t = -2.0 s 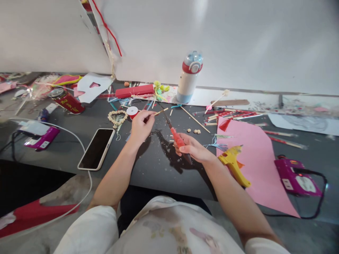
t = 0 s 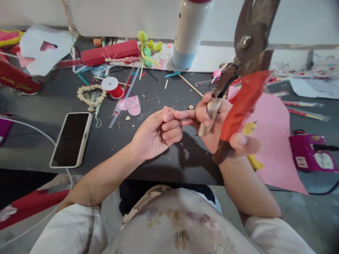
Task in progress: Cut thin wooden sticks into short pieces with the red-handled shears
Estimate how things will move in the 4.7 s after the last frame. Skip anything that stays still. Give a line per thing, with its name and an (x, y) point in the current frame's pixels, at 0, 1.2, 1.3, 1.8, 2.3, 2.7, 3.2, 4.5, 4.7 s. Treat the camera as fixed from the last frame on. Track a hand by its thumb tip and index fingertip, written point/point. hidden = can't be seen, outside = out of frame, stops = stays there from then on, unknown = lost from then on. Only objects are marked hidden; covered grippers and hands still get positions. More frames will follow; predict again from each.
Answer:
red-handled shears: (245, 78) (235, 78) (234, 75) (227, 80) (181, 104) (168, 107) (165, 108) (165, 107) (161, 113)
thin wooden stick: hidden (237, 2) (230, 2) (217, 19) (165, 61) (153, 71) (148, 66) (141, 73) (138, 77)
left hand: (166, 99)/(167, 124) (167, 106)/(159, 122) (166, 104)/(158, 121) (169, 101)/(162, 117) (174, 107)/(177, 103) (179, 118)/(177, 105) (176, 118)/(171, 101) (139, 83)/(126, 67) (140, 87)/(138, 80)
right hand: (232, 138)/(206, 101) (231, 125)/(204, 97) (228, 117)/(204, 96) (228, 108)/(203, 96) (177, 124)/(174, 113) (166, 131)/(166, 116) (162, 135)/(165, 123) (163, 133)/(170, 123) (162, 139)/(170, 128)

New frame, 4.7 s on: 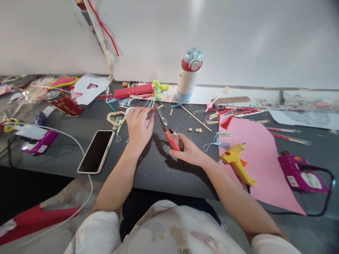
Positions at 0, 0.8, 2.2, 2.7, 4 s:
left hand: (156, 115)/(154, 111) (151, 113)/(155, 115) (184, 137)/(180, 133) (183, 136)/(180, 129) (153, 114)/(154, 116)
right hand: (168, 152)/(175, 145) (170, 156)/(174, 146) (170, 149)/(168, 138) (170, 147)/(171, 139) (169, 156)/(178, 150)

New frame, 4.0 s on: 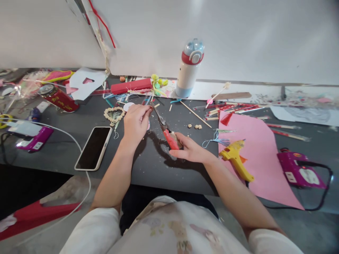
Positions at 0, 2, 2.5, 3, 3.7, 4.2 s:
red-handled shears: (167, 133) (169, 126) (174, 125) (167, 130) (168, 133) hidden
thin wooden stick: (152, 108) (156, 102) (161, 101) (152, 109) (154, 110) hidden
left hand: (151, 109)/(152, 112) (181, 132)/(175, 125) (163, 115)/(158, 115) (153, 112)/(153, 112) (153, 111)/(155, 114) (155, 111)/(153, 110)
right hand: (168, 153)/(178, 147) (168, 146)/(170, 138) (171, 140)/(177, 138) (169, 148)/(174, 143) (168, 152)/(176, 146) unknown

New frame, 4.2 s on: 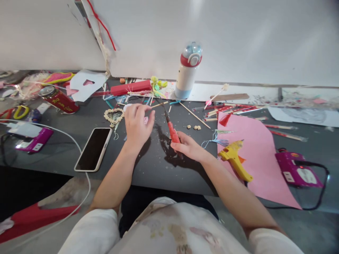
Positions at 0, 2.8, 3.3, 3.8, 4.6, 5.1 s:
left hand: (154, 112)/(152, 111) (154, 113)/(151, 118) (181, 131)/(177, 127) (179, 130)/(175, 125) (151, 111)/(152, 113) (151, 112)/(152, 115)

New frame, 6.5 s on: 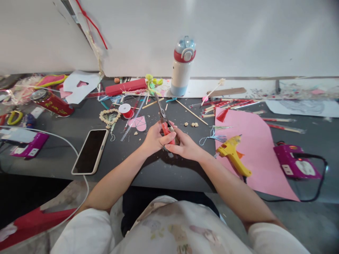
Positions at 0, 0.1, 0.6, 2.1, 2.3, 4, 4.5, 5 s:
red-handled shears: (165, 126) (165, 126) (170, 124) (165, 127) (170, 124) (166, 126) (163, 132) (164, 133)
thin wooden stick: (153, 103) (153, 103) (157, 102) (151, 108) (158, 103) (153, 107) (149, 110) (150, 110)
left hand: (176, 134)/(172, 125) (176, 134)/(173, 125) (157, 117)/(155, 114) (150, 112)/(150, 110) (170, 126)/(165, 127) (151, 112)/(148, 106) (148, 111)/(149, 112) (149, 111)/(150, 114)
right hand: (165, 146)/(166, 126) (165, 146)/(166, 126) (167, 139)/(172, 137) (165, 147)/(172, 143) (167, 139)/(171, 138) (166, 143)/(171, 139) (163, 152)/(171, 143) (163, 152)/(173, 144)

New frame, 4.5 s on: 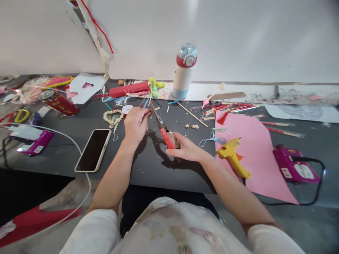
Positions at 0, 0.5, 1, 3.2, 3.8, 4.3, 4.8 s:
red-handled shears: (165, 133) (165, 133) (172, 124) (165, 132) (165, 133) (169, 128) (167, 127)
thin wooden stick: (152, 111) (152, 111) (160, 102) (152, 111) (152, 112) (157, 107) (157, 106)
left hand: (151, 112)/(151, 113) (152, 112)/(152, 115) (169, 122)/(167, 123) (152, 113)/(152, 114) (152, 113)/(151, 121) (162, 117)/(156, 122) (177, 132)/(175, 130)
right hand: (164, 151)/(172, 144) (164, 151)/(173, 145) (168, 139)/(171, 137) (165, 150)/(171, 145) (165, 152)/(170, 145) (166, 142)/(171, 140) (166, 143)/(164, 131)

